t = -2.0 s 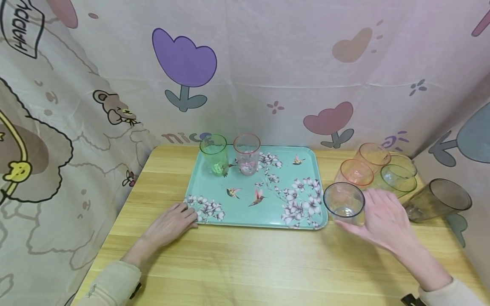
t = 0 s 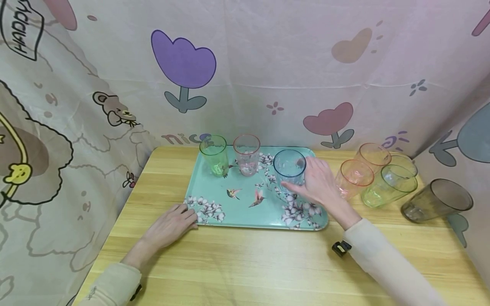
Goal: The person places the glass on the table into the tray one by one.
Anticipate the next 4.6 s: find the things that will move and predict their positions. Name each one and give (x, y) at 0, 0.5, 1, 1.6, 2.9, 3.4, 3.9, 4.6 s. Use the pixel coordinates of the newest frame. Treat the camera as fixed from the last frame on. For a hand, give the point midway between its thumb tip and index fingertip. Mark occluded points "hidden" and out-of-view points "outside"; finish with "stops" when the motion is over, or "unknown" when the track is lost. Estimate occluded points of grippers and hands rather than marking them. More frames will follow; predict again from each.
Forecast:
blue transparent glass: (289, 171) (281, 161) (278, 155) stops
right hand: (288, 175) (280, 164) (277, 158) (276, 156) (278, 151) (281, 149) (288, 152) (320, 163)

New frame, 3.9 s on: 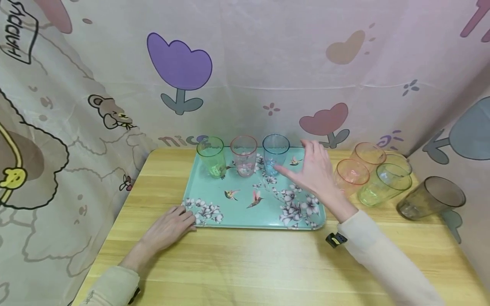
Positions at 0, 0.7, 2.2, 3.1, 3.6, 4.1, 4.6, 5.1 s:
pink transparent glass: (349, 178) (349, 178) (349, 178) (349, 178) (346, 179) (344, 180) (340, 181) (338, 181)
right hand: (285, 153) (316, 163) (355, 194) (347, 192) (348, 187) (346, 188) (342, 189) (341, 191)

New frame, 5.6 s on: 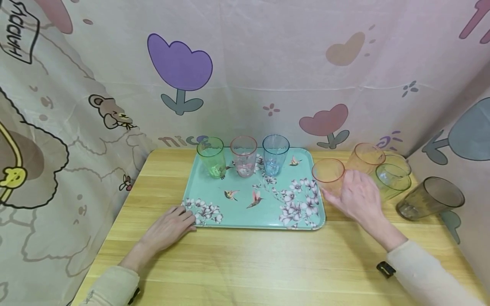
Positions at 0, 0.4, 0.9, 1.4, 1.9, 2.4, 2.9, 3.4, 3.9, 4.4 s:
pink transparent glass: (327, 180) (320, 178) (315, 171) (311, 167) (307, 161) (305, 159) stops
right hand: (333, 190) (329, 189) (323, 180) (316, 170) (310, 163) (306, 161) (304, 160) (306, 157) (312, 164) (331, 177)

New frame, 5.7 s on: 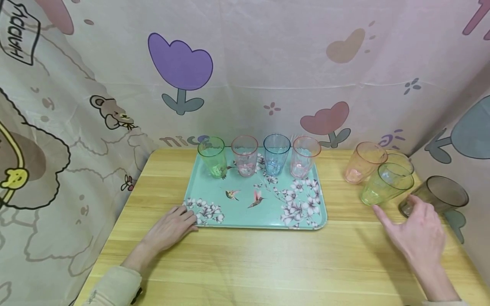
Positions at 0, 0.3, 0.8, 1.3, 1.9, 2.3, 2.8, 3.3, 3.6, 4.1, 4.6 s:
green transparent glass: (387, 184) (387, 184) (387, 184) (387, 184) (387, 185) (386, 186) (382, 188) (377, 189) (370, 188) (346, 186) (323, 187)
right hand: (393, 205) (394, 202) (393, 197) (391, 198) (389, 197) (390, 197) (386, 199) (380, 201) (372, 201) (348, 195) (324, 192)

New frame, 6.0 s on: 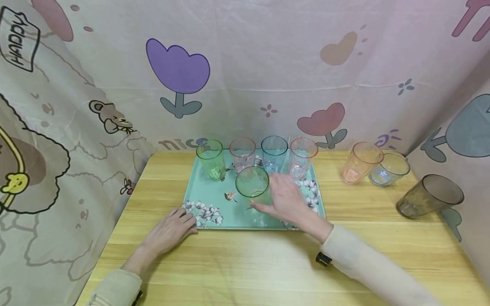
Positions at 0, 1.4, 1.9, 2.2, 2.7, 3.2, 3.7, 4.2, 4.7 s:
green transparent glass: (253, 190) (209, 192) (205, 195) stops
right hand: (254, 194) (209, 197) (205, 200) (205, 200) (206, 194) (226, 196) (256, 199) (282, 195) (305, 190)

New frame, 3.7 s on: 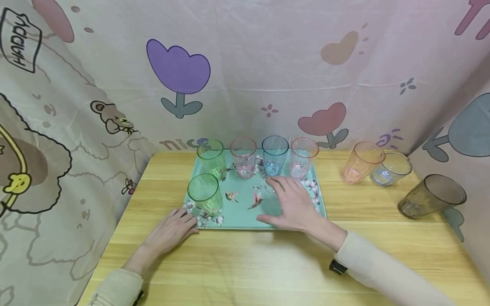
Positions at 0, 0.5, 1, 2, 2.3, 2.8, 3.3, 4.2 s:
right hand: (257, 199) (283, 195) (305, 190) (352, 175) (363, 172) (371, 169) (374, 163) (369, 160)

